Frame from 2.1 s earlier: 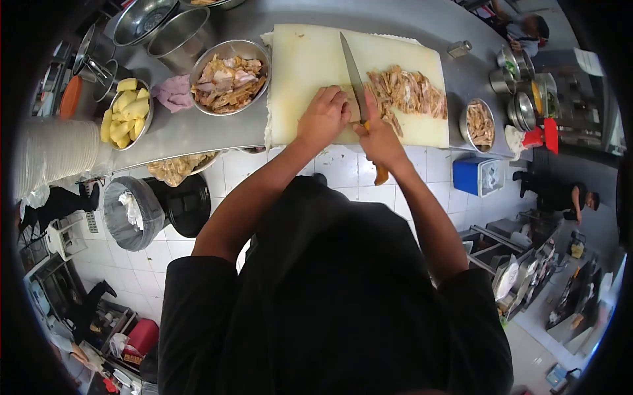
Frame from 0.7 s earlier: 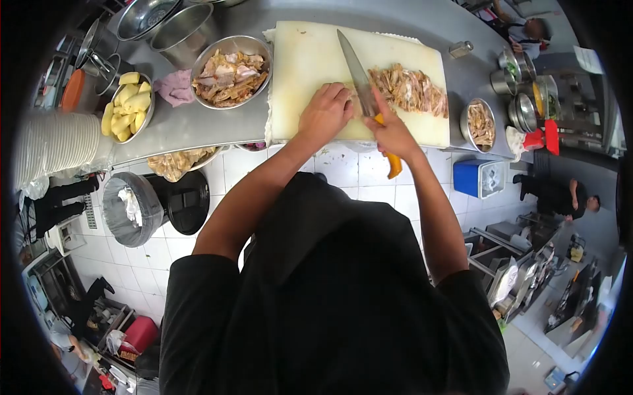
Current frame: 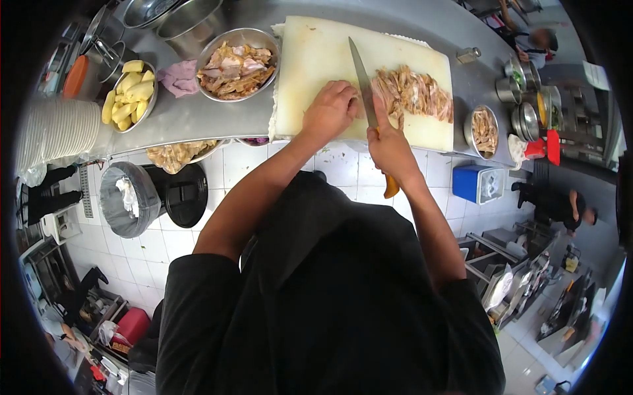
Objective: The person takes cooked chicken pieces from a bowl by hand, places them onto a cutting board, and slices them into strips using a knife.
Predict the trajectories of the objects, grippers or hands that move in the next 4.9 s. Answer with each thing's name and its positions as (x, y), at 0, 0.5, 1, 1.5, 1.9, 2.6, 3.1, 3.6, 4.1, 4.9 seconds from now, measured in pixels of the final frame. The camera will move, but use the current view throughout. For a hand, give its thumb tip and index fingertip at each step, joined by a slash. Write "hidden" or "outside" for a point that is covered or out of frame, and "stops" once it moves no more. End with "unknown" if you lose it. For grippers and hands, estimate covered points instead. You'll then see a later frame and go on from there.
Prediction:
orange-handled knife: (371, 113) (368, 104) (376, 103) (371, 111) (368, 101) (373, 103) (383, 148) (387, 151) (384, 150) (390, 145)
right hand: (372, 129)/(380, 94) (370, 122)/(375, 91) (383, 113)/(381, 83) (372, 124)/(376, 91) (369, 116)/(374, 81) (378, 115)/(378, 82) (389, 177)/(392, 143) (393, 175)/(396, 140) (392, 176)/(393, 140) (396, 168)/(397, 133)

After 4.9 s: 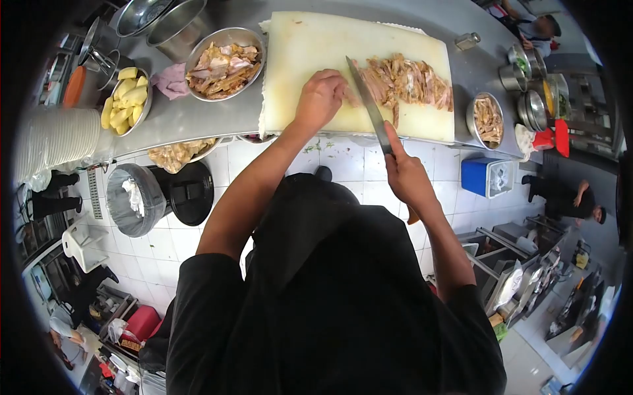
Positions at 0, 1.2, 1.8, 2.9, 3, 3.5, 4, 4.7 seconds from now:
orange-handled knife: (383, 136) (382, 143) (391, 138) (405, 126) (416, 127) (391, 145) (406, 136) (368, 136)
left hand: (340, 84)/(342, 80) (341, 88)/(341, 87) (338, 87)/(339, 81) (300, 115)/(300, 105) (302, 115)/(302, 105) (308, 121)/(308, 111) (271, 122)/(267, 112) (214, 69)/(221, 52)
right hand: (390, 159)/(389, 123) (391, 169)/(385, 131) (394, 160)/(399, 122) (403, 138)/(416, 104) (415, 140)/(427, 108) (393, 175)/(400, 139) (407, 157)/(412, 123) (367, 163)/(386, 132)

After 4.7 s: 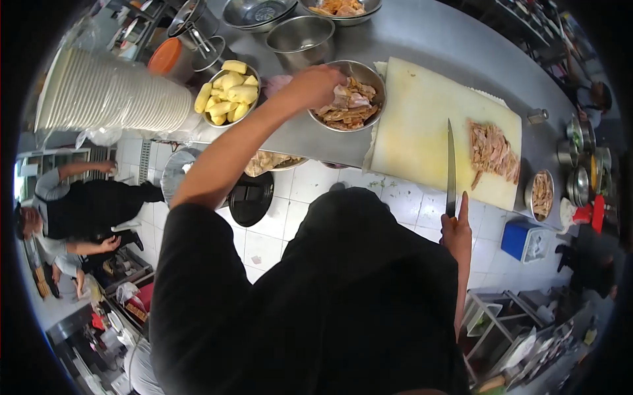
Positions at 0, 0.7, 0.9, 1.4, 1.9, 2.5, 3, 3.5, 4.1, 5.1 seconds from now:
orange-handled knife: (451, 196) (447, 199) (449, 200) (455, 204) (455, 211) (462, 212) (448, 212) (455, 227) (453, 218) (445, 178)
browned chicken piece: hidden hidden (349, 85) (339, 66) (456, 105) (439, 145) (440, 145) (438, 130) (443, 134) hidden
left hand: (333, 96)/(341, 82) (332, 98)/(337, 91) (340, 95)/(341, 88) (332, 61)/(330, 54) (442, 85)/(441, 78) (411, 156)/(406, 143) (428, 157)/(436, 139) (434, 125)/(428, 118) (442, 145)/(445, 126) (341, 76)/(346, 55)
right hand: (445, 219)/(466, 195) (440, 220)/(466, 198) (443, 218)/(469, 197) (450, 225)/(471, 200) (445, 240)/(464, 212) (453, 245)/(464, 232) (444, 240)/(453, 225) (450, 248)/(451, 236) (453, 240)/(450, 228) (438, 203)/(439, 191)

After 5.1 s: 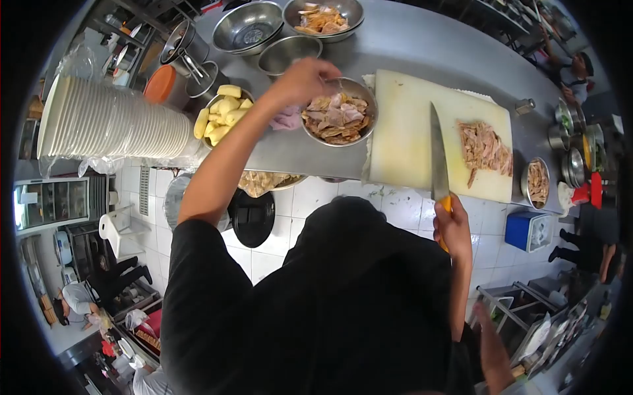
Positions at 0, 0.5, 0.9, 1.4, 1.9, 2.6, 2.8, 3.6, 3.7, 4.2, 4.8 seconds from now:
orange-handled knife: (441, 180) (441, 195) (445, 197) (459, 213) (456, 217) (448, 213) (452, 200) (443, 159) (443, 159) (443, 151) (441, 159)
small cooked chicken piece: hidden (337, 102) (333, 103) (440, 162) (437, 164) (438, 165) (438, 163) (435, 166) (436, 166) (439, 161) (436, 166)
left hand: (333, 92)/(335, 71) (334, 119)/(336, 104) (339, 103)/(335, 94) (433, 175)/(439, 171) (429, 169)/(430, 161) (430, 167)/(432, 162) stops
right hand: (436, 204)/(437, 193) (435, 216)/(437, 205) (441, 225)/(445, 209) (456, 237)/(462, 225) (452, 245)/(461, 233) (444, 241)/(453, 232) (447, 226)/(456, 216) (443, 182)/(451, 154) (441, 183)/(450, 154) (440, 174)/(453, 146) (439, 184)/(451, 155)

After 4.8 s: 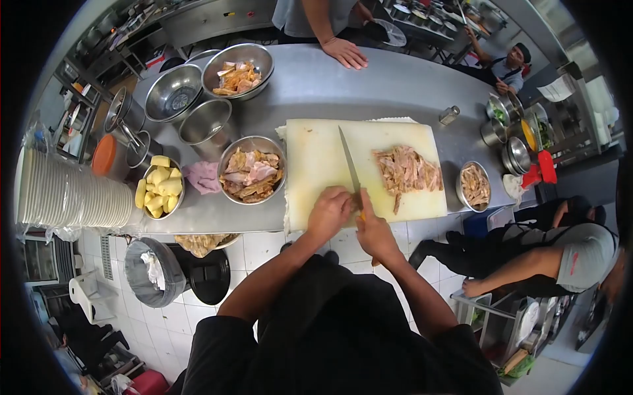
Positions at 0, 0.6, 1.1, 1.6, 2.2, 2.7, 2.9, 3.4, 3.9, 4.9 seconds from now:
orange-handled knife: (358, 195) (358, 198) (362, 187) (353, 199) (369, 185) (382, 194) (396, 178) (396, 194) (365, 212) (366, 215)
left hand: (348, 201)/(348, 197) (346, 198)/(347, 196) (347, 199)/(348, 197) (348, 199)/(349, 197) (345, 198)/(347, 194) (323, 206)/(325, 199) (326, 201)/(328, 194) (388, 200)/(389, 192) (256, 186)/(252, 174) (259, 164)/(255, 164)
right hand: (360, 219)/(368, 188) (357, 221)/(367, 192) (361, 208)/(371, 180) (356, 221)/(362, 191) (369, 206)/(376, 179) (382, 213)/(389, 187) (398, 203)/(404, 173) (401, 224)/(409, 217) (372, 243)/(376, 223) (366, 244)/(375, 226)

